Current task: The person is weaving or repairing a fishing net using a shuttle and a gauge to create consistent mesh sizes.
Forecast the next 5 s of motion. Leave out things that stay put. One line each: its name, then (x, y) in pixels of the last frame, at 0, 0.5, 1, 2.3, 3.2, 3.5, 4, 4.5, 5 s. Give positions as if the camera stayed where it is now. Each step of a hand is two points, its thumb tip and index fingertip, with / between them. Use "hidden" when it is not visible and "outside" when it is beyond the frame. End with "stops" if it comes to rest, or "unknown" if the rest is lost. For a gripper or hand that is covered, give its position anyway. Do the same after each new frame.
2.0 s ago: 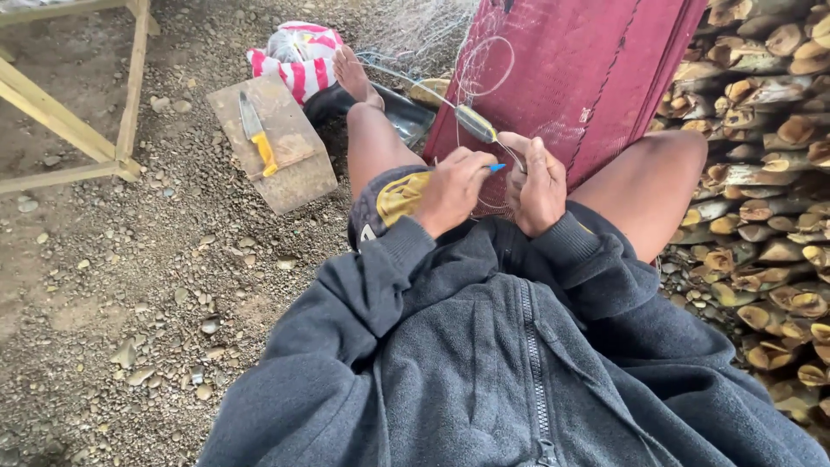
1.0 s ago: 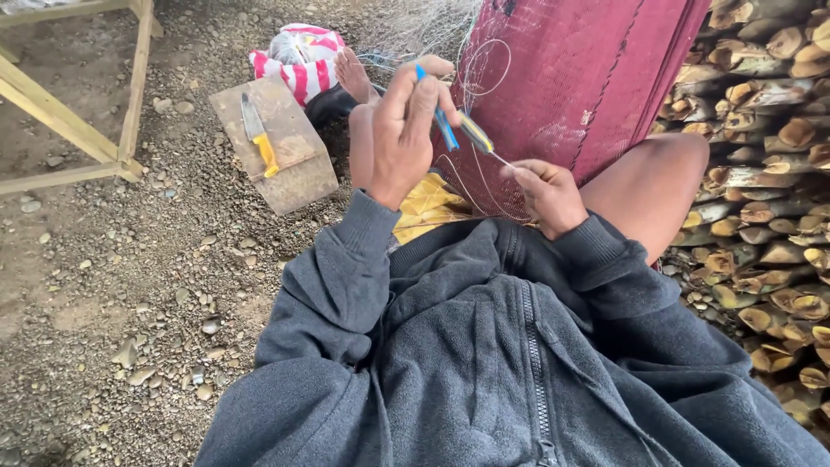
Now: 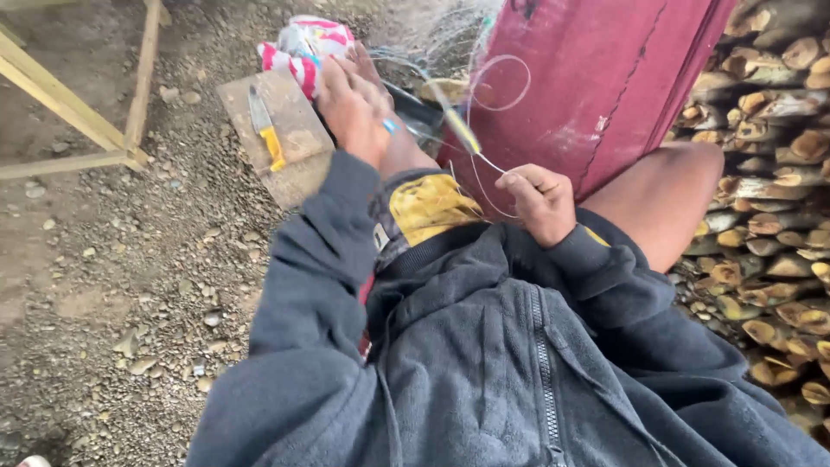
yellow-handled knife: (266, 127) (266, 127) (266, 127) (263, 113) outside outside outside outside outside
blue netting shuttle: (363, 104) (628, 284) (622, 248) (490, 169) stops
grey and yellow net float: (462, 131) (473, 150) (515, 108) (500, 75) (506, 61) (520, 58) (519, 73) (496, 84) (515, 65)
nylon fishing net with edge line: (447, 39) (487, 33) (512, 24) (517, 2) outside outside (521, 4) (499, 11) outside
left hand: (337, 58)/(350, 71) (635, 291)/(640, 284) (638, 245)/(655, 237) (278, 143)/(241, 136) (476, 81)/(474, 77) (536, 89)/(511, 88) (528, 89)/(521, 103) (510, 88)/(510, 117) (434, 87)/(420, 91)
right hand: (505, 175)/(496, 180) (508, 198)/(484, 181) (541, 132)/(530, 145) (519, 99)/(500, 104) (529, 105)/(518, 98) (545, 107)/(535, 96) (548, 115)/(538, 106) (522, 131)/(520, 125) (534, 109)/(522, 95)

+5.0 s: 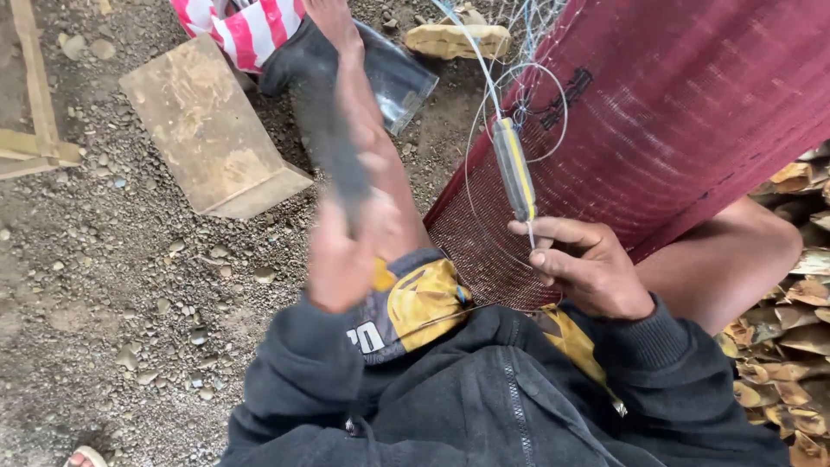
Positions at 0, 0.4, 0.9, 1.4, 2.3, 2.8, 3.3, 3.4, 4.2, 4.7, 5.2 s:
yellow-handled knife: (345, 175) (234, 185) (200, 148) stops
grey and yellow net float: (514, 170) (539, 202) (521, 217) (392, 148) (234, 142) (211, 16) outside outside (324, 30) (322, 20) (321, 10)
nylon fishing net with edge line: (525, 45) (537, 28) outside outside outside outside outside outside (502, 46) (523, 39) (518, 46)
left hand: (388, 206)/(373, 191) (258, 214)/(210, 186) (303, 126)/(305, 121) (352, 127)/(311, 40) (194, 127)/(204, 47) outside outside outside (323, 8)/outside outside outside
right hand: (529, 261)/(517, 225) (556, 281)/(535, 261) (537, 280)/(507, 263) (485, 259)/(456, 243) (501, 67)/(472, 44) (520, 67)/(489, 75) (523, 98)/(496, 107) (504, 116)/(481, 120) (477, 122)/(465, 125) (466, 118)/(450, 121) (465, 119)/(443, 130)

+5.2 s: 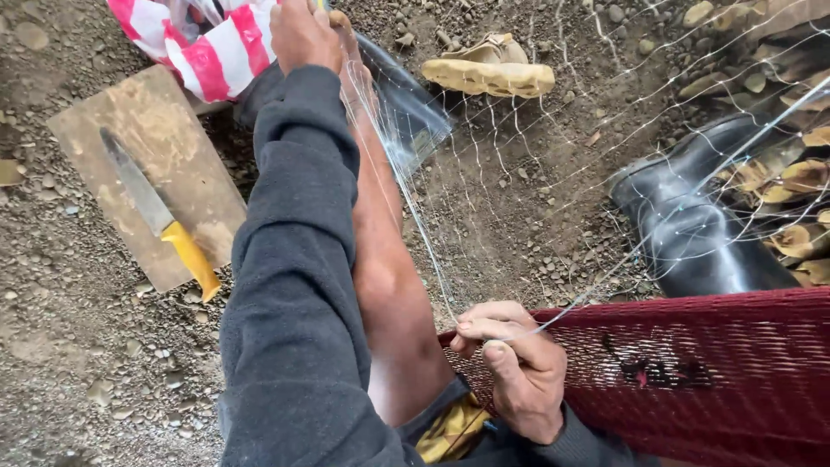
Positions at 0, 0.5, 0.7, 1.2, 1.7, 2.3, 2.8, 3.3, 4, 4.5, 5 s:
grey and yellow net float: (318, 6) outside outside (327, 21) stops
nylon fishing net with edge line: (571, 169) (560, 154) (581, 155) (585, 151) (608, 113) (609, 139) (599, 196) (701, 139) (690, 136) (629, 137) (650, 52)
left hand: (317, 8)/(309, 8) (318, 14)/(329, 20) (337, 19)/(343, 33) (346, 107)/(369, 108) (326, 174)/(337, 168) (300, 193)/(304, 183) (357, 239)/(372, 234) (454, 228)/(483, 223) (403, 249)/(424, 276) (341, 249)/(380, 269) (358, 249)/(376, 260)
right hand: (493, 346)/(462, 332) (482, 344)/(451, 331) (487, 335)/(458, 313) (496, 337)/(473, 319) (506, 393)/(494, 370) outside outside unknown

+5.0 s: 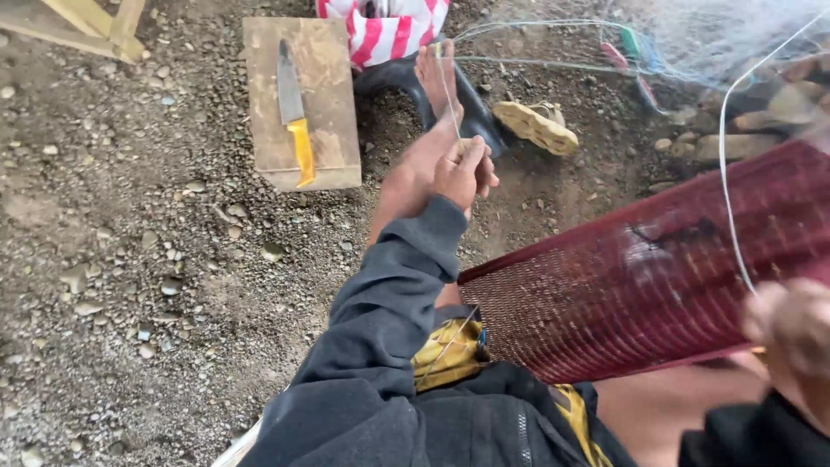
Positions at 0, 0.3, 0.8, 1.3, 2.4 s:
nylon fishing net with edge line: (700, 52) (725, 97) (688, 132) (684, 112) (603, 106)
left hand: (481, 140)/(488, 154) (519, 190)/(520, 197) (584, 278)/(566, 272) (496, 208)/(513, 213) (500, 312)/(501, 312)
right hand: (764, 325)/(761, 336) outside (544, 458)/(539, 445) (607, 418)/(582, 373) (491, 239)/(476, 231)

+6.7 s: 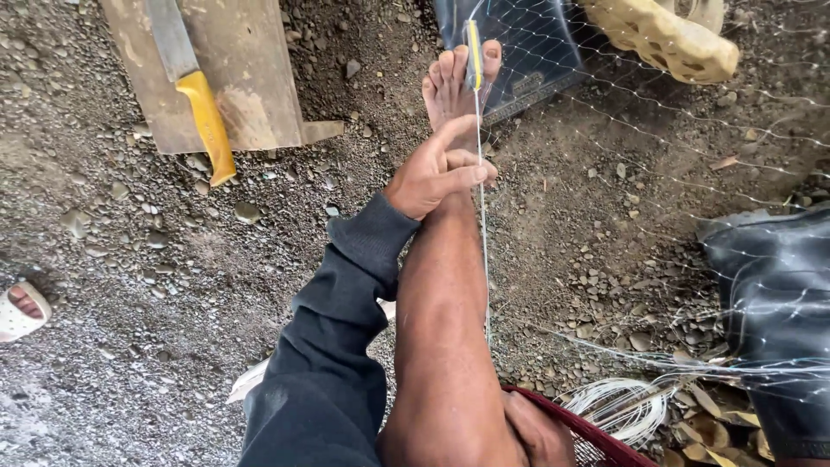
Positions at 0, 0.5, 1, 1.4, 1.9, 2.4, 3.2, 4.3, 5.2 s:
nylon fishing net with edge line: (687, 182) (692, 194) (697, 181) (707, 209) (734, 213) (751, 239) (745, 257) (753, 267) outside
left hand: (486, 177)/(482, 118) (493, 46)/(468, 54) (497, 213)/(490, 135) (506, 220)/(495, 146) (472, 65)/(479, 41) (529, 284)/(492, 175) (520, 317)/(502, 217) (512, 327)/(483, 221) (439, 317)/(454, 303)

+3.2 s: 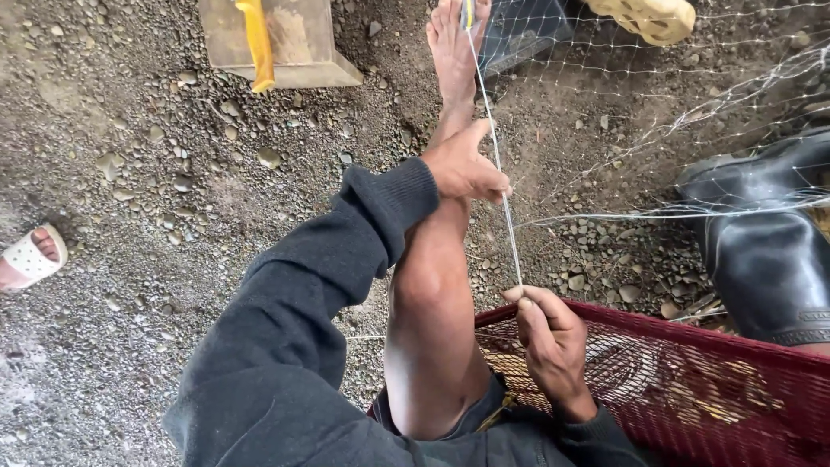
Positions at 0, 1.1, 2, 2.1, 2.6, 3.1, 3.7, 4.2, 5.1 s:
nylon fishing net with edge line: (674, 104) (673, 90) (775, 36) (788, 1) outside outside outside outside outside
left hand: (502, 192)/(488, 123) (493, 180)/(471, 107) (433, 153)/(445, 149) (412, 118)/(427, 122) (352, 58)/(364, 63) (435, 154)/(452, 159) (434, 256)/(439, 247) (442, 319)/(453, 302) (469, 287)/(486, 281)
right hand: (525, 302)/(506, 295) (507, 289)/(489, 283) (441, 264)/(424, 257) (430, 262)/(413, 261) (365, 371)/(349, 327) (442, 406)/(431, 332) (431, 247)/(419, 214) (421, 175)/(420, 168) (501, 123)/(492, 115)

